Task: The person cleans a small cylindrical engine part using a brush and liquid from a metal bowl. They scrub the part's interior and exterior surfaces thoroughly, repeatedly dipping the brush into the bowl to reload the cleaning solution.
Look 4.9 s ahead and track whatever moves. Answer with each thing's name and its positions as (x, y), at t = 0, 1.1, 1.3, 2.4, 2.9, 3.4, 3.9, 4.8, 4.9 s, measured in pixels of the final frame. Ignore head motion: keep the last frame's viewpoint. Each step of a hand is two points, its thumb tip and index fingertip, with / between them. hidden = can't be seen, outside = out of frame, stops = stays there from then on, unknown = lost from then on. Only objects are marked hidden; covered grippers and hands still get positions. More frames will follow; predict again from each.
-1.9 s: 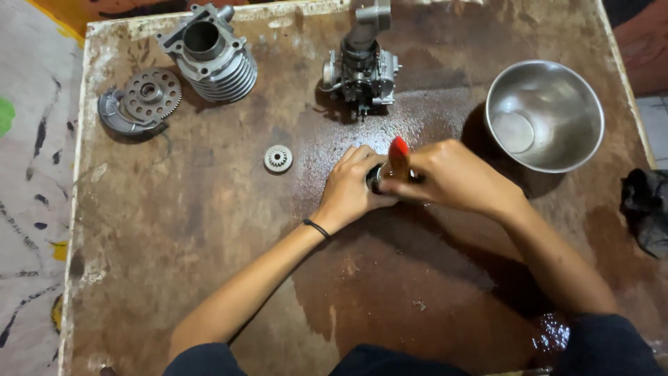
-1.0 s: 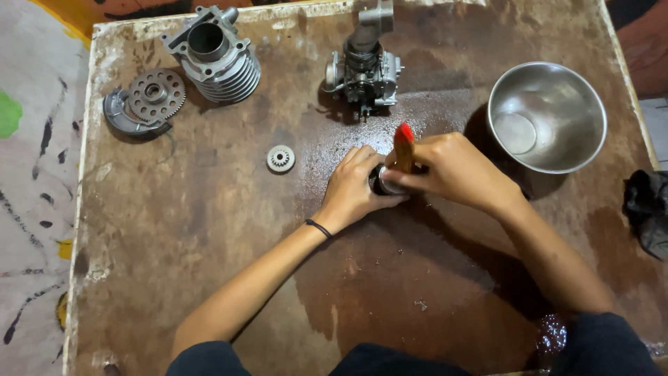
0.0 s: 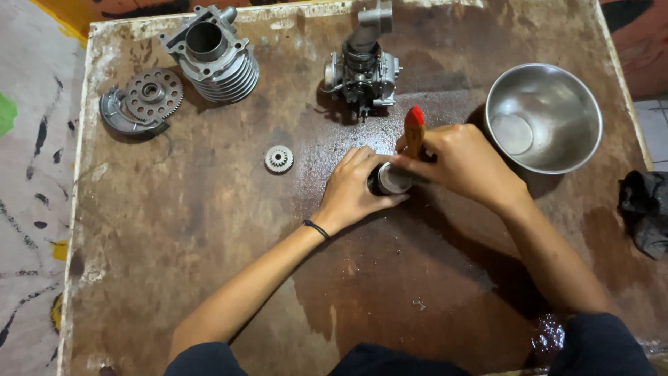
small metal piston: (390, 179) (387, 170) (386, 171) (382, 163) (390, 161) (382, 164) (384, 164) (388, 163) (391, 162)
red-tipped wooden brush: (413, 139) (449, 177) (441, 173) (435, 167) (424, 174) (430, 166) (430, 166) (427, 170) (426, 174)
left hand: (402, 197)/(393, 158) (398, 186)/(388, 138) (397, 187)/(398, 141) (390, 180)/(393, 143) stops
right hand: (398, 163)/(415, 153) (410, 176)/(415, 163) (406, 173)/(412, 160) (405, 167)/(409, 154) (396, 182)/(395, 169) (399, 177)/(403, 163) (403, 174)/(403, 161) (402, 177)/(404, 165) (398, 189)/(398, 176)

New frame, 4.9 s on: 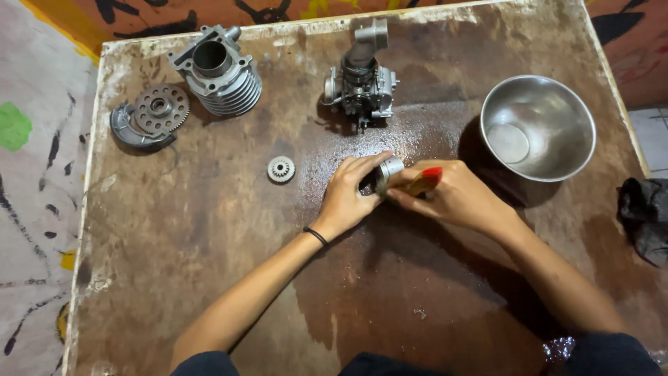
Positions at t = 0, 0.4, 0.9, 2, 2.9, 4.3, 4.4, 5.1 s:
small metal piston: (387, 173) (382, 174) (387, 181) (396, 191) (399, 192) (401, 194) (398, 194) (403, 196)
red-tipped wooden brush: (420, 184) (421, 177) (430, 168) (430, 160) (436, 155) (438, 156) (435, 158) (436, 148)
left hand: (384, 192)/(389, 151) (388, 192)/(391, 151) (390, 198)/(392, 163) (391, 205)/(388, 175) (391, 211)/(396, 174) (404, 215)/(394, 176) stops
right hand: (393, 199)/(393, 186) (398, 184)/(401, 174) (404, 182)/(405, 173) (405, 183)/(408, 169) (410, 182)/(411, 171) (407, 178)/(409, 171) (408, 186)/(409, 177) (409, 169)/(409, 159)

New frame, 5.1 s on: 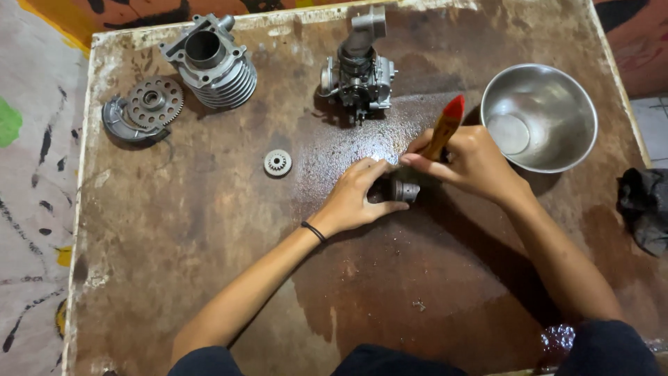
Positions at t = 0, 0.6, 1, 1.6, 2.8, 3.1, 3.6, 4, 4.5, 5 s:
red-tipped wooden brush: (437, 141) (439, 140) (445, 140) (440, 149) (435, 160) (433, 160) (437, 142) (440, 148) (440, 161) (537, 98)
right hand: (410, 162)/(410, 152) (410, 160)/(413, 150) (418, 172)/(416, 163) (414, 181)/(412, 169) (410, 189)/(412, 177) (413, 194)/(411, 182) (413, 164)/(418, 154) (416, 178)/(415, 166) (433, 193)/(450, 181) (516, 114)/(519, 105)

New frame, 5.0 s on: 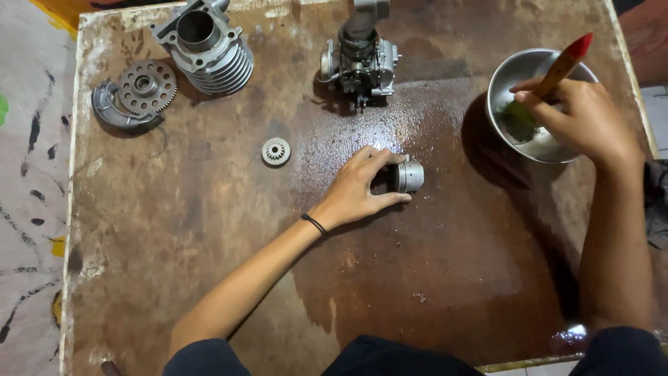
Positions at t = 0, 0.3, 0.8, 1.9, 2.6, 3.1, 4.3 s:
red-tipped wooden brush: (547, 85) (552, 84) (460, 151) (452, 157) (452, 167) (453, 173) (452, 173)
right hand: (524, 102)/(527, 92) (524, 114)/(528, 93) (433, 173)/(430, 150) (427, 171)/(426, 157) (426, 186)/(423, 174) (434, 190)/(426, 170) (433, 188)/(427, 169)

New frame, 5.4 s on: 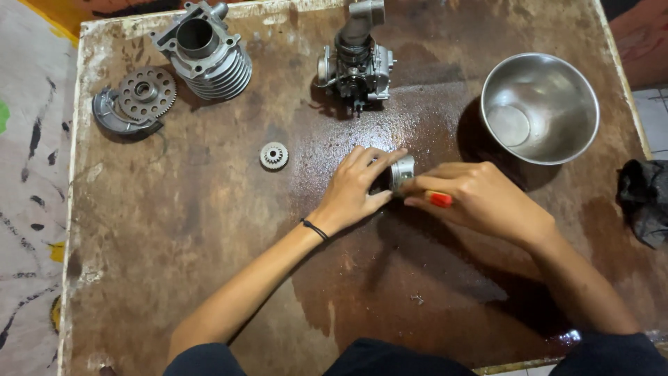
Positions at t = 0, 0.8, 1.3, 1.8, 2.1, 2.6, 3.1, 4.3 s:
red-tipped wooden brush: (426, 194) (437, 188) (424, 197) (434, 192) (432, 190) (429, 195) (434, 189) (446, 158)
right hand: (416, 209)/(407, 188) (425, 192)/(414, 174) (419, 214)/(408, 197) (418, 200)/(409, 181) (420, 203)/(410, 184) (419, 206)/(407, 187) (421, 198)/(412, 181) (421, 175)/(419, 156)

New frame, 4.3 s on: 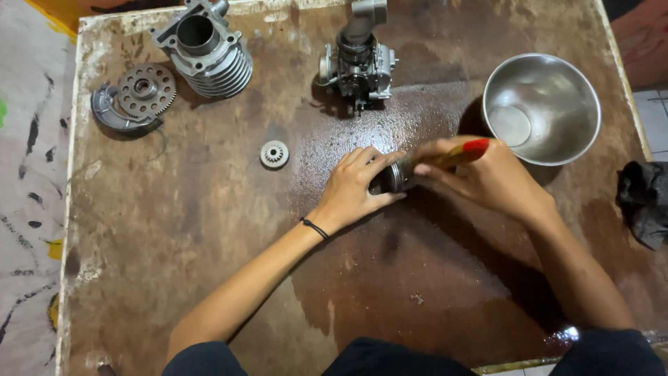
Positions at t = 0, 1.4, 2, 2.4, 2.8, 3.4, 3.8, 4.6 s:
red-tipped wooden brush: (447, 159) (443, 170) (440, 183) (454, 168) (458, 158) (455, 156) (455, 169) (541, 117)
left hand: (399, 197)/(401, 153) (405, 196)/(404, 154) (398, 197)/(398, 153) (410, 197)/(400, 151) (406, 199)/(399, 152) (406, 203)/(397, 158) (402, 205)/(402, 167) (405, 208)/(405, 168)
right hand: (421, 175)/(419, 157) (424, 184)/(421, 166) (421, 203)/(414, 186) (430, 190)/(423, 171) (434, 179)/(426, 162) (430, 175)/(423, 156) (435, 194)/(425, 176) (499, 135)/(491, 119)

